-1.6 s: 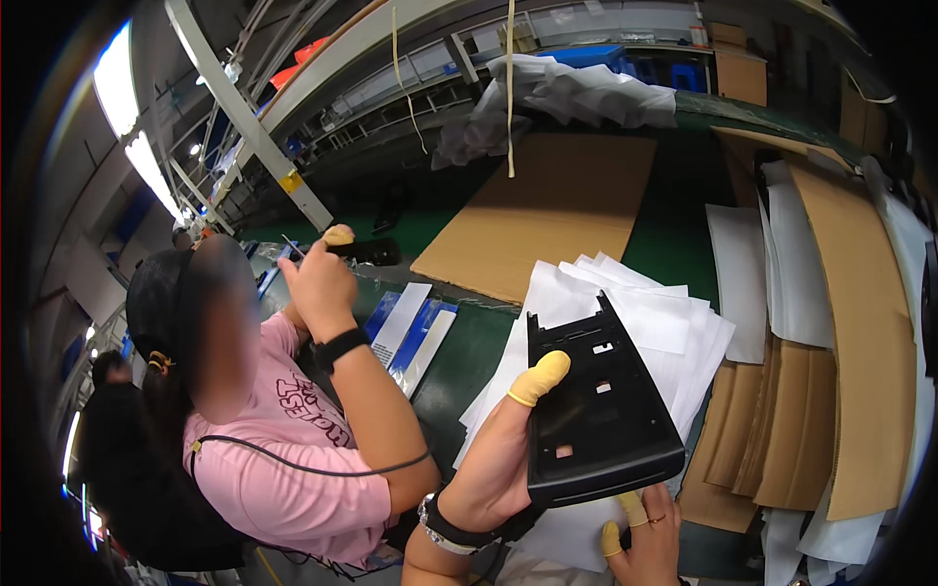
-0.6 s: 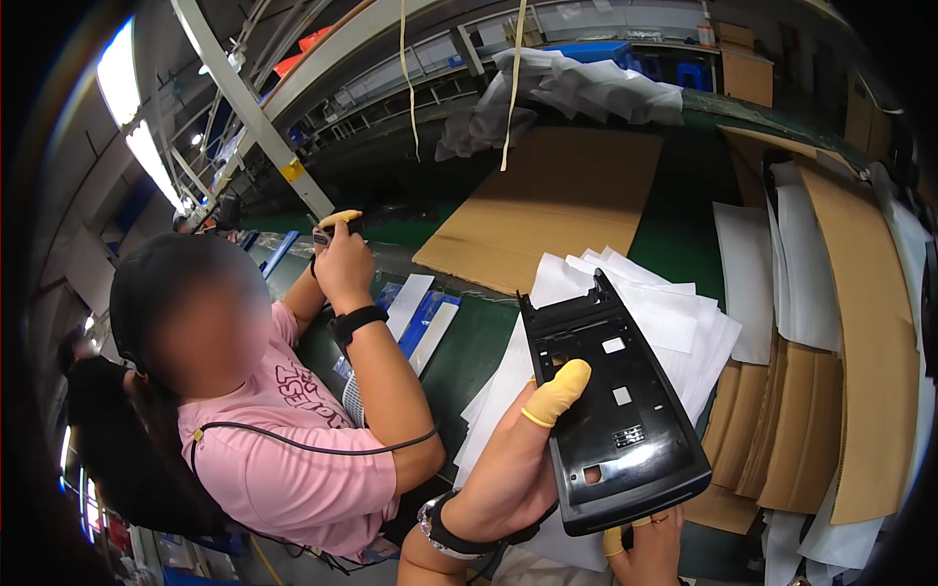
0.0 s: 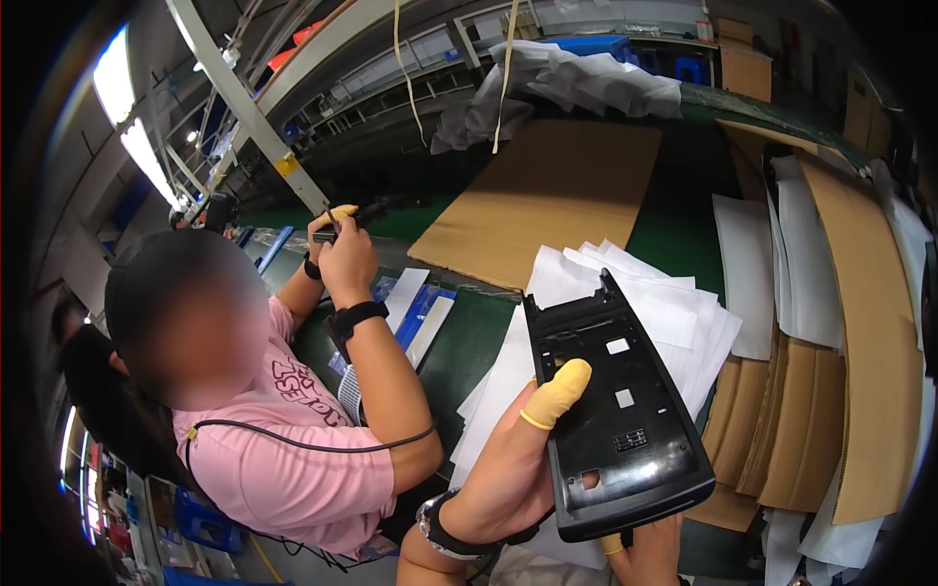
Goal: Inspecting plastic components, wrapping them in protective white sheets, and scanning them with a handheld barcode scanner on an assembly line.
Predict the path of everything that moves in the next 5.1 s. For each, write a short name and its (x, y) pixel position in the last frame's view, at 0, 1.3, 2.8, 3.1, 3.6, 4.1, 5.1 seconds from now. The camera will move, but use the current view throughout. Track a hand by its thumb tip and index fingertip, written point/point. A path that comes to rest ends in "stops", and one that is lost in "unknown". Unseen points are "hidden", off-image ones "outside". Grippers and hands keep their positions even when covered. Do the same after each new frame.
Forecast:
black plastic housing: (614, 406) (568, 379) hidden (527, 221) stops
left hand: (540, 372)/(609, 357) (572, 383)/(572, 349) (606, 200)/(586, 171) outside/(561, 582) (426, 326)/(430, 328) (501, 224)/(489, 222) (412, 135)/(428, 131)
right hand: (611, 524)/(631, 493) (613, 523)/(621, 479) (599, 524)/(616, 480) (590, 516)/(608, 471) (601, 519)/(617, 474) (599, 515)/(614, 473) (589, 508)/(608, 468)

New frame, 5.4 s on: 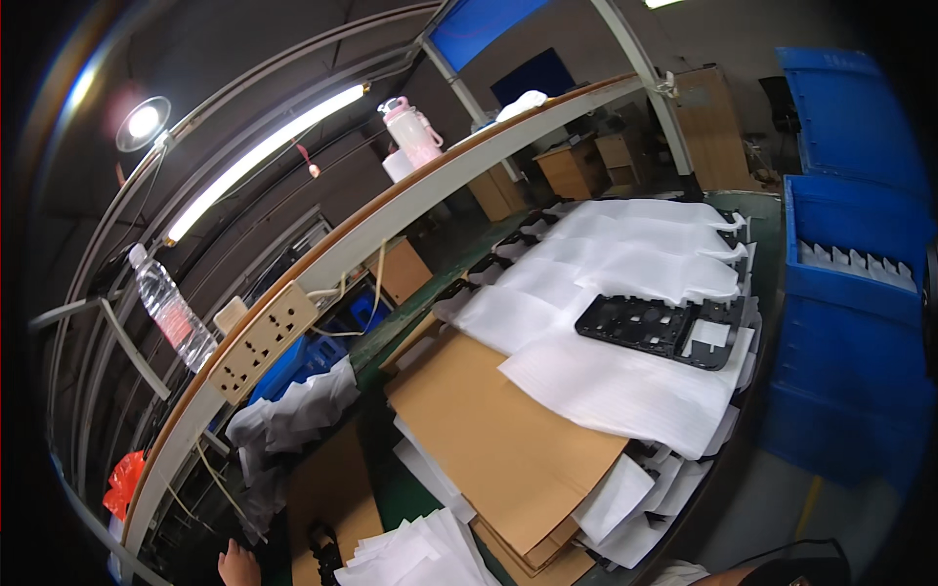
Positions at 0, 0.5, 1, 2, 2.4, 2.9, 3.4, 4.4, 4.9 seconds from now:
left hand: (215, 548)/(220, 537) outside outside outside outside outside outside outside (523, 517)/(467, 467)

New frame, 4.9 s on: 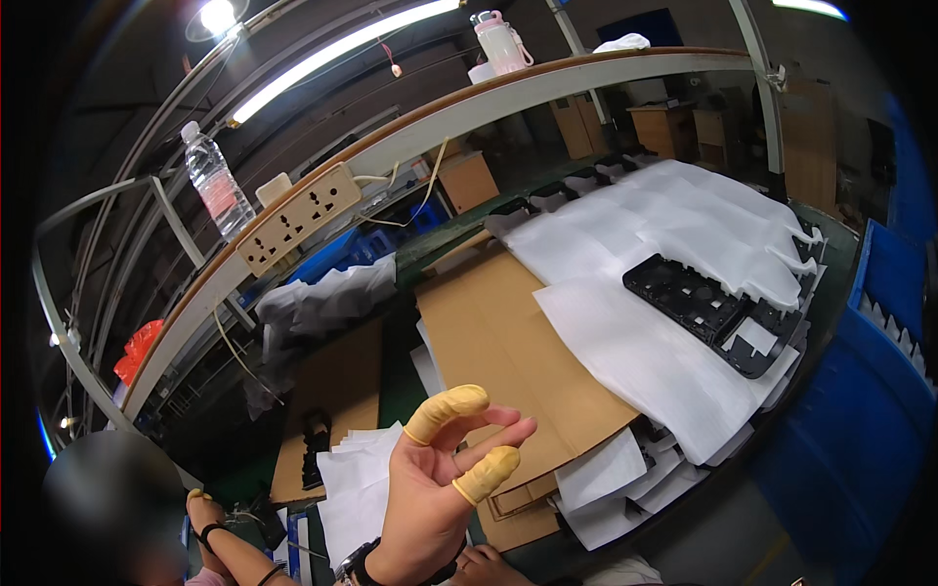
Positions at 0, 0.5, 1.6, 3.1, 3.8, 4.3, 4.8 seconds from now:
black plastic housing: (703, 312) (703, 312) (691, 333) (338, 520) (395, 530) stops
white foam sheet: (657, 366) (657, 366) (650, 365) (358, 559) (388, 525) (368, 529) (368, 529)
left hand: (510, 461)/(472, 388) (517, 434)/(480, 372) (631, 392)/(632, 324) (355, 558)/(339, 550) (425, 568)/(371, 539) (452, 585)/(401, 545) (439, 585)/(402, 550)
right hand: outside/(443, 568) outside/(437, 564) (458, 537)/(451, 508) outside/(443, 544) (474, 584)/(468, 553) (467, 583)/(466, 552) (468, 578)/(466, 552)

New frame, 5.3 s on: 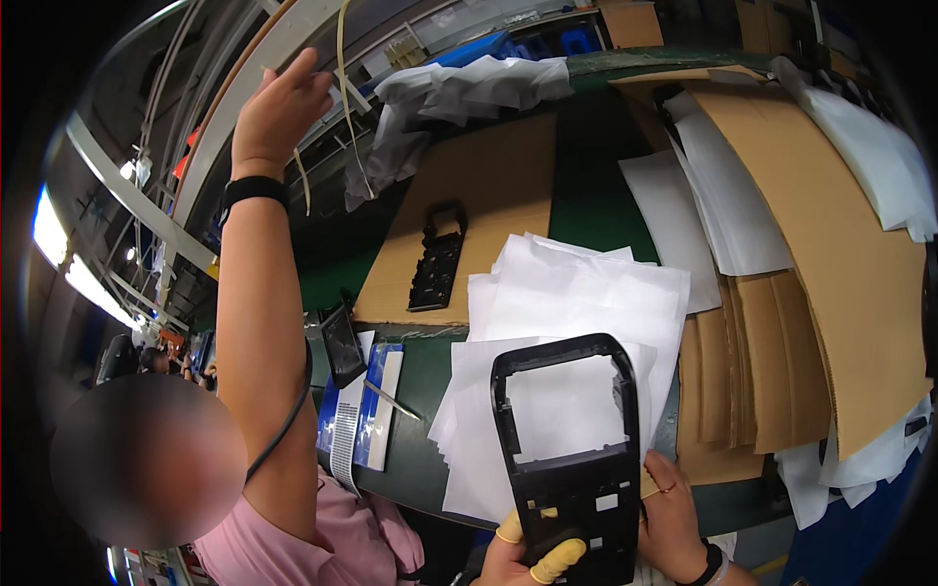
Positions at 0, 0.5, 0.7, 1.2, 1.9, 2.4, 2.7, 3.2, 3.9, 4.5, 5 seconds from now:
black plastic housing: (572, 466) (573, 452) (578, 452) (581, 447) (602, 437) (601, 432) (609, 431) (612, 423) (525, 424) (515, 178) (490, 225)
left hand: (566, 525)/(548, 471) (570, 531)/(548, 487) (571, 530)/(547, 485) (564, 527)/(541, 479) (493, 455)/(552, 405) (529, 448)/(553, 404) (527, 443)/(557, 402) (536, 450)/(559, 399) (498, 501)/(556, 516) (503, 241)/(494, 212) (483, 215)/(475, 226)
right hand: (624, 503)/(630, 471) (621, 509)/(628, 473) (624, 508)/(641, 465) (613, 511)/(626, 464) (617, 512)/(623, 475) (617, 515)/(620, 482) (622, 516)/(628, 474) (622, 516)/(627, 476) (622, 506)/(616, 463) (617, 507)/(613, 460) (604, 511)/(603, 461)

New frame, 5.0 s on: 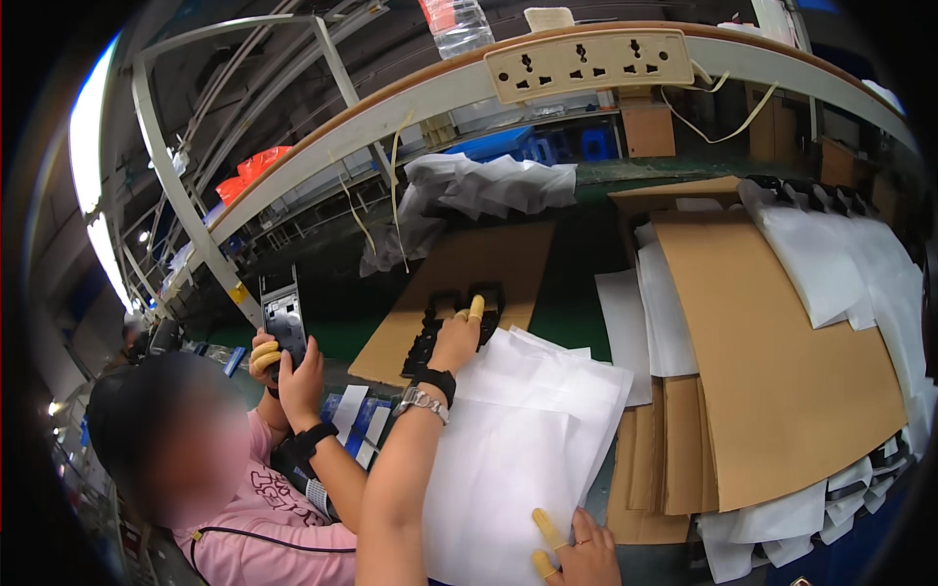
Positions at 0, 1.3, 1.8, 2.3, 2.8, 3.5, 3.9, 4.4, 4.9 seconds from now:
stack of white foam sheets: (520, 447) (544, 498) (523, 537) (497, 495) (535, 475) (533, 477) (469, 432) (465, 433) (478, 435)
left hand: (479, 307)/(471, 314) (421, 369)/(421, 320) (297, 217)/(324, 195) (444, 531)/(443, 498) (490, 508)/(486, 482) (487, 501)/(458, 468) (430, 462)/(414, 440) (433, 467)/(417, 453) (438, 478)/(413, 448)
right hand: (542, 556)/(545, 513) (587, 531)/(644, 474) (330, 299)/(360, 252) (570, 532)/(593, 476) outside/(533, 561) (535, 580)/(534, 524) (573, 581)/(568, 530) outside/(617, 566) outside

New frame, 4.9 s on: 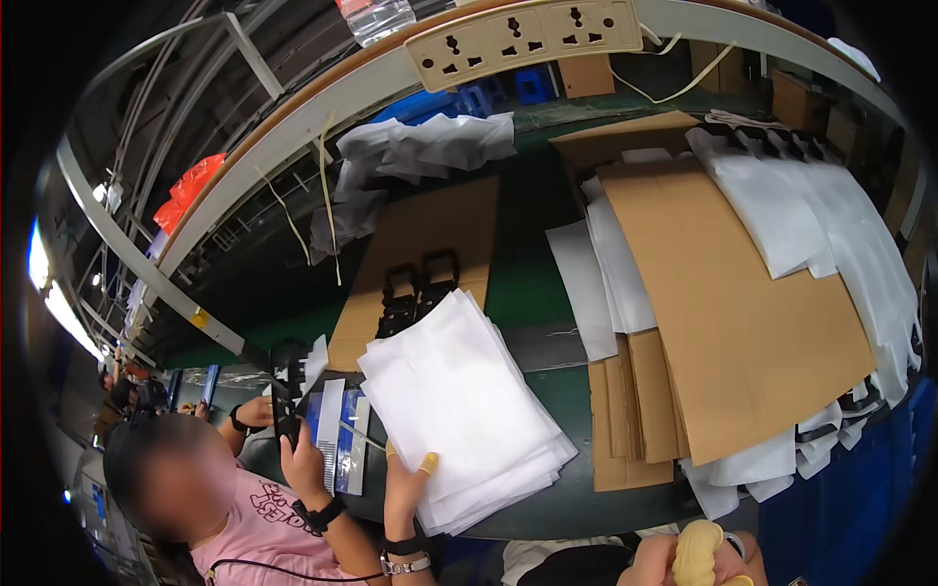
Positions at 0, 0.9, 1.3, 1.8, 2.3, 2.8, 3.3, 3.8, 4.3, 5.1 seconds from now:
stack of white foam sheets: (462, 410) (475, 412) (508, 421) (532, 425) (524, 436) (455, 450) (429, 456) (432, 451) (421, 440) (403, 412)
left hand: (433, 458)/(403, 433) (446, 458)/(414, 434) (472, 467)/(437, 436) (487, 471)/(452, 439) (485, 477)/(449, 441) (439, 497)/(395, 465) (498, 554)/(475, 511) (484, 550)/(476, 503) (473, 561)/(443, 511) (767, 270)/(763, 246)
right hand: outside outside outside outside (595, 564)/(583, 540) (520, 502)/(516, 459) (490, 510)/(489, 467) (490, 509)/(487, 462) (551, 556)/(526, 515) (642, 569)/(621, 554)

